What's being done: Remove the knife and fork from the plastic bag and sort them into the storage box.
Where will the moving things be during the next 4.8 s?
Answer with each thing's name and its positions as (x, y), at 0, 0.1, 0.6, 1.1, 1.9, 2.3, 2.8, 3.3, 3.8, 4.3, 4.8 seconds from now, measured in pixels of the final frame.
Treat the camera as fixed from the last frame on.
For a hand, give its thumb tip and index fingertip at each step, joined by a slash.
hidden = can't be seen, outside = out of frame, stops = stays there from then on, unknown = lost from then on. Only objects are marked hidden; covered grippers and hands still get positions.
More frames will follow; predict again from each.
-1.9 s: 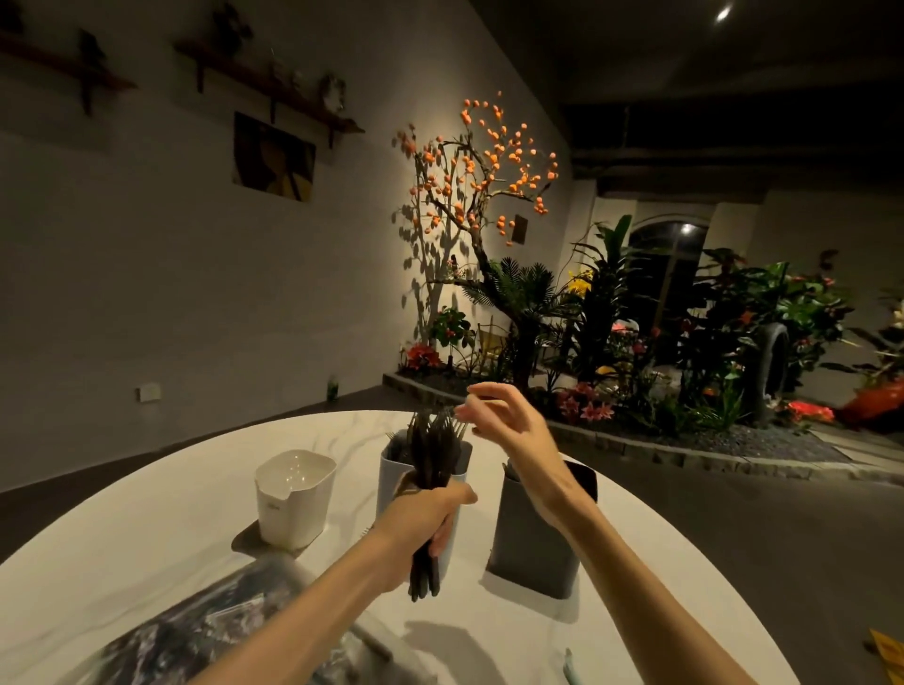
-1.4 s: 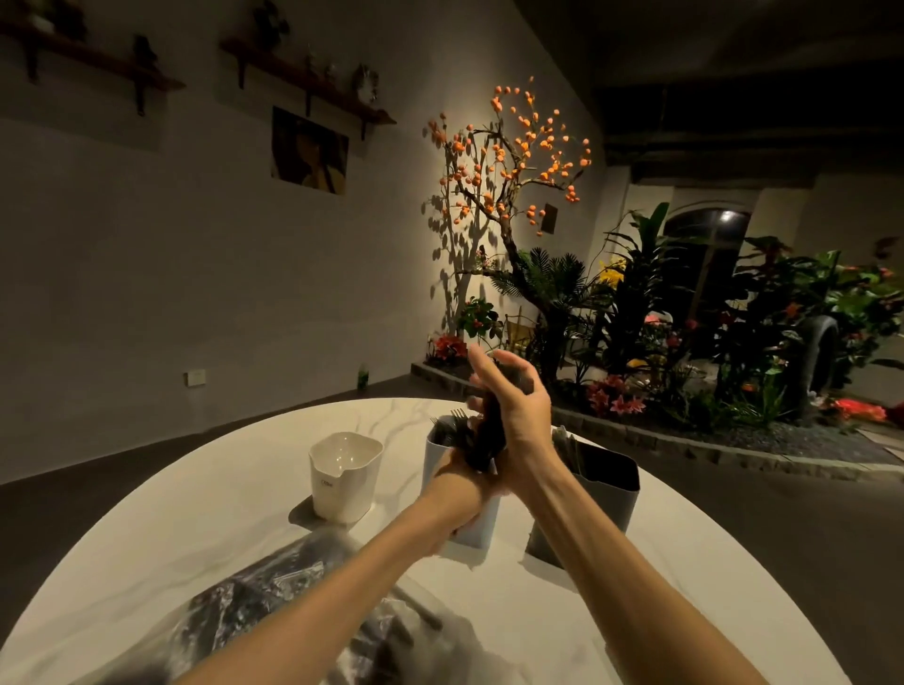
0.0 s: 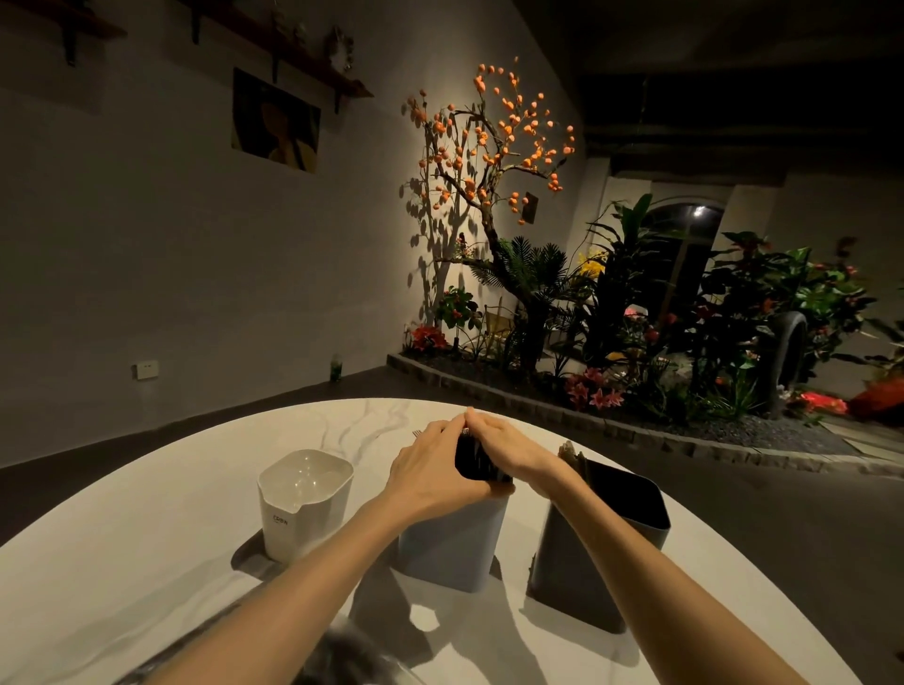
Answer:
clear plastic bag: (360, 661) (360, 661) (360, 661) (360, 661) outside outside outside outside outside outside outside
left hand: (510, 484)/(474, 418) (506, 485)/(468, 426) (473, 499)/(406, 415) (418, 521)/(404, 454) outside outside outside/(168, 641) outside/(186, 664) outside outside/(264, 644) (346, 632)/(367, 639)
right hand: (467, 404)/(454, 431) (463, 397)/(457, 414) (467, 400)/(464, 431) (483, 417)/(476, 419) outside outside outside outside outside outside outside

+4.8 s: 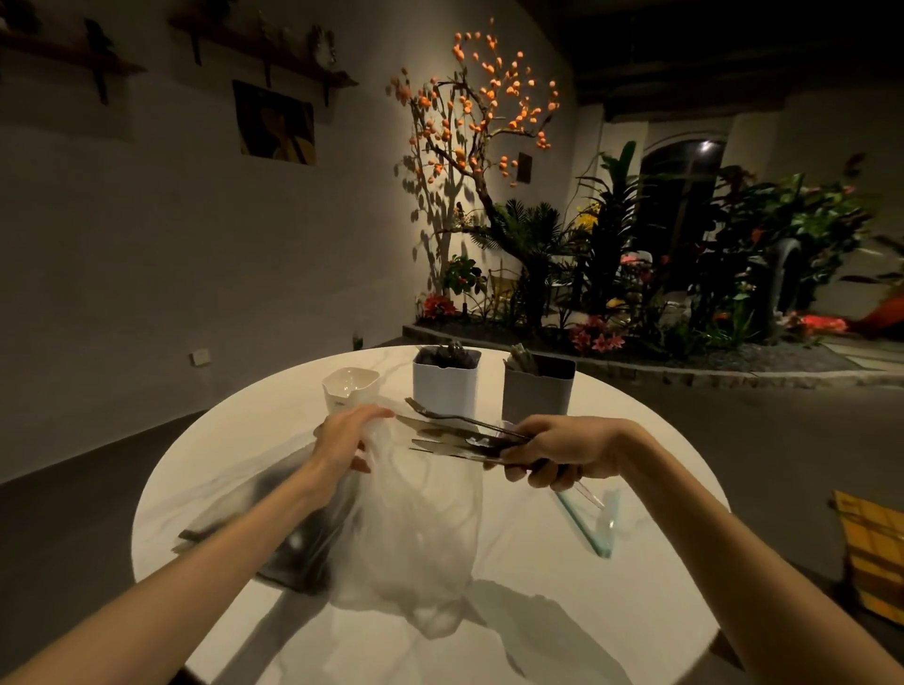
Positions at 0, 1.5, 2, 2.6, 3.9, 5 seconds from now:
clear plastic bag: (407, 523) (429, 555) stops
bunch of dark plastic knives and forks: (483, 441) (422, 432) (412, 447) (423, 461) (422, 462) (415, 462)
bunch of clear plastic spoons: hidden hidden (510, 544) (512, 550) (466, 510) (501, 452)
left hand: (384, 404)/(394, 413) (435, 450)/(442, 456) (427, 449)/(431, 454) (435, 449)/(441, 455) (436, 452)/(442, 456) (449, 451)/(457, 459)
right hand: (506, 461)/(493, 470) (418, 466)/(416, 476) (467, 451)/(453, 461) (485, 528)/(491, 525) (457, 496)/(466, 504) (475, 432)/(476, 449)

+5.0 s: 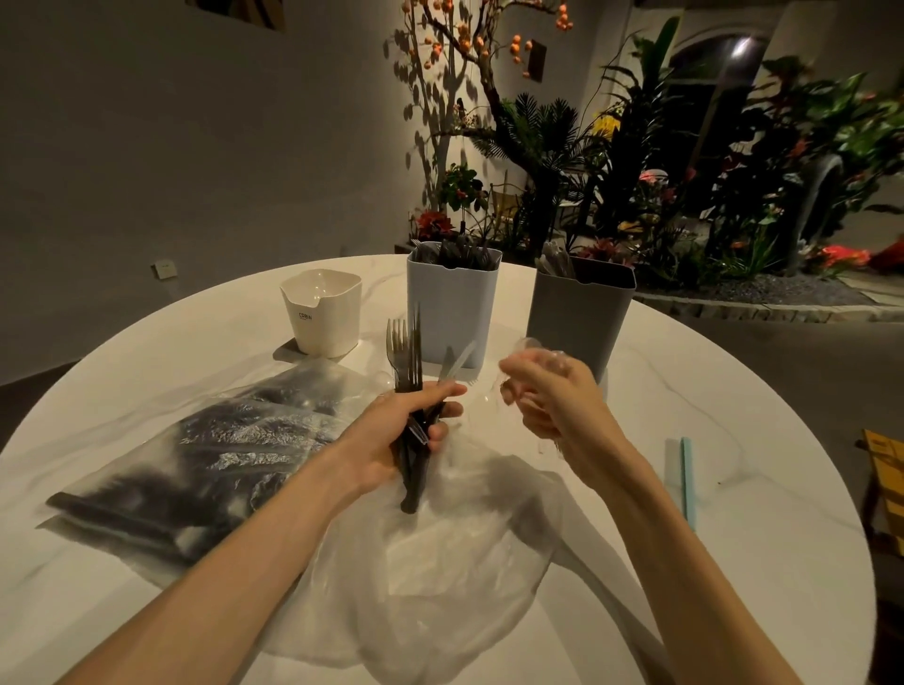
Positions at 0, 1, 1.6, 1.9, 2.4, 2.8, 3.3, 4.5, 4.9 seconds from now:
bunch of dark plastic knives and forks: (411, 417) (419, 419) (435, 423) (449, 423) (442, 419) (450, 426) (441, 426) (466, 423) (464, 427)
bunch of clear plastic spoons: (537, 388) (500, 411) (526, 408) (506, 394) (535, 379) (521, 381) (556, 375) (557, 386) (552, 389)
left hand: (458, 385)/(468, 396) (471, 408)/(464, 422) (461, 422)/(471, 398) (461, 422)/(469, 385) (500, 405)/(481, 415) (510, 416)/(493, 430) (487, 402)/(456, 424) (542, 448)/(516, 422) (518, 434)/(508, 459)
right hand: (500, 359)/(500, 384) (470, 367)/(475, 392) (500, 358)/(494, 385) (442, 369)/(465, 395) (510, 350)/(505, 384) (495, 350)/(486, 385) (525, 332)/(517, 351) (529, 321)/(547, 374) (545, 324)/(535, 378)

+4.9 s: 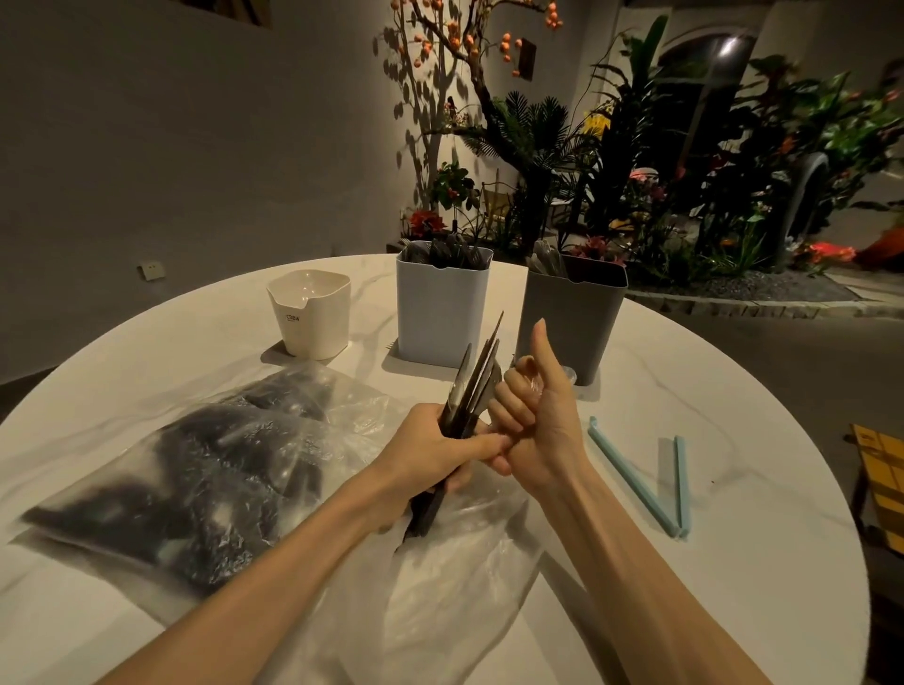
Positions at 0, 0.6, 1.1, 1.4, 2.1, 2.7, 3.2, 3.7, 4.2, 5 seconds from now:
bunch of dark plastic knives and forks: (455, 431) (444, 432) (422, 421) (377, 382) (240, 340) (249, 337) (259, 351) (258, 351) (310, 321) (345, 344)
bunch of clear plastic spoons: (544, 391) (545, 397) (535, 388) (477, 349) (331, 264) (308, 289) stops
left hand: (510, 437)/(500, 463) (510, 443)/(490, 447) (485, 405)/(448, 415) (414, 329)/(421, 355) (255, 295)/(269, 304) (269, 292)/(286, 302) (277, 312)/(290, 318) (272, 316)/(287, 317) (344, 289)/(348, 299) (364, 312)/(374, 316)
right hand: (536, 325)/(526, 380) (548, 329)/(551, 396) (492, 352)/(520, 405) (438, 301)/(442, 344) (298, 220)/(313, 260) (308, 263)/(323, 242) (314, 275)/(306, 270) (322, 271)/(310, 269) (301, 246)/(296, 252) (366, 211)/(364, 211)

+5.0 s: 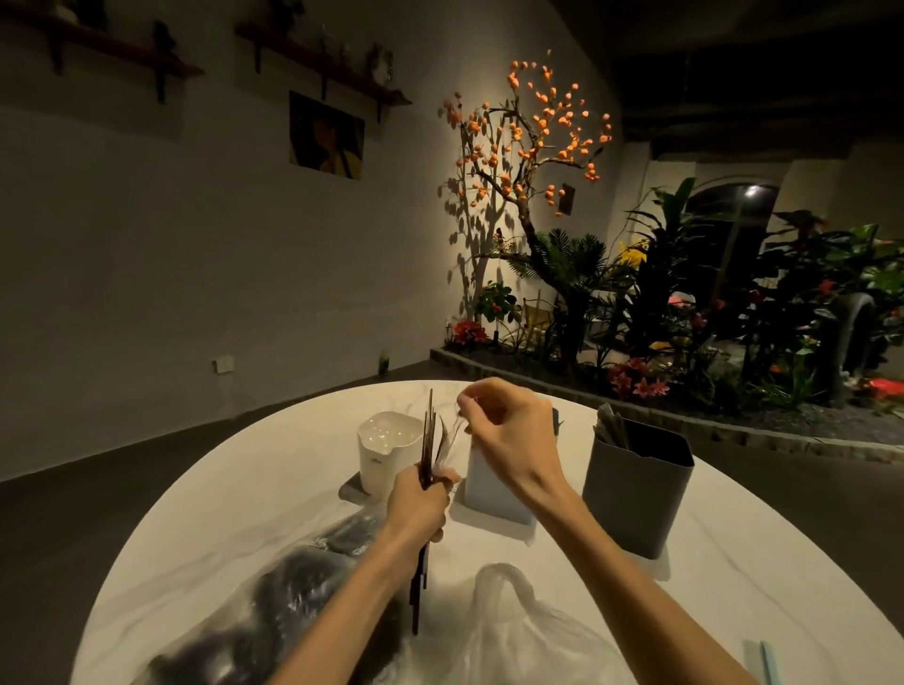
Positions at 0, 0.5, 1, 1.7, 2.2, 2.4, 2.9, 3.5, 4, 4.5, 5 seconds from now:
bunch of dark plastic knives and forks: (425, 501) (331, 489) (327, 498) (493, 501) (566, 617) (559, 625) (547, 620) (551, 607) (540, 573) (529, 601) (561, 627)
single clear plastic spoon: (452, 438) (403, 411) (391, 436) hidden hidden hidden hidden hidden hidden hidden hidden
dark plastic fork: hidden hidden hidden hidden hidden hidden (607, 634) (610, 620) (615, 618) (621, 623) (637, 631)
left hand: (444, 472)/(452, 476) (358, 455)/(360, 460) (353, 463)/(363, 468) (516, 484)/(515, 498) (590, 565)/(605, 571) (581, 573)/(593, 573) (574, 567)/(583, 568) (595, 566)/(594, 573) (586, 546)/(572, 579) (584, 567)/(561, 603) (589, 628)/(599, 619)
right hand: (463, 397)/(460, 395) (402, 396)/(400, 388) (396, 431)/(395, 429) (484, 391)/(472, 404) (600, 497)/(572, 499) (579, 529)/(557, 543) (576, 526)/(559, 535) (580, 524)/(556, 525) (606, 518)/(568, 500) (614, 523)/(570, 529) (570, 536)/(574, 547)

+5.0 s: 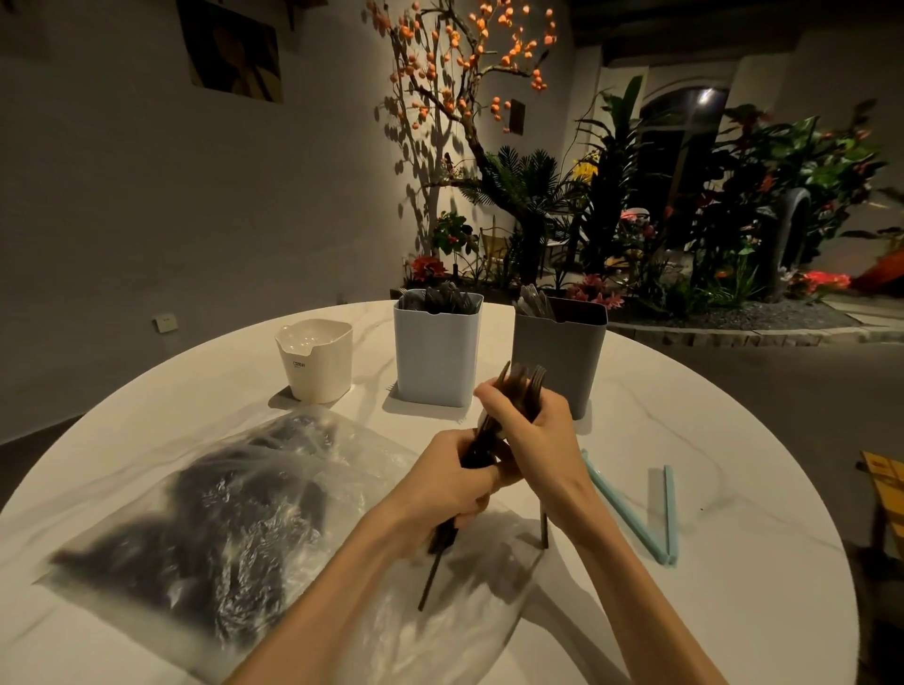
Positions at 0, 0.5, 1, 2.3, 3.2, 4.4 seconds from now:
bunch of dark plastic knives and forks: (473, 466) (474, 461) (471, 425) (471, 439) (490, 400) (580, 257)
dark plastic fork: (540, 455) (552, 455) (554, 415) (510, 459) (543, 424) hidden
left hand: (503, 466)/(513, 457) (516, 448)/(520, 467) (503, 417)/(491, 459) (485, 464)/(479, 471) (509, 400)/(494, 430) (491, 312)/(508, 303)
right hand: (476, 383)/(480, 392) (498, 368)/(493, 390) (489, 348)/(518, 286) (436, 394)/(440, 405) (486, 344)/(468, 358) (559, 192)/(534, 233)

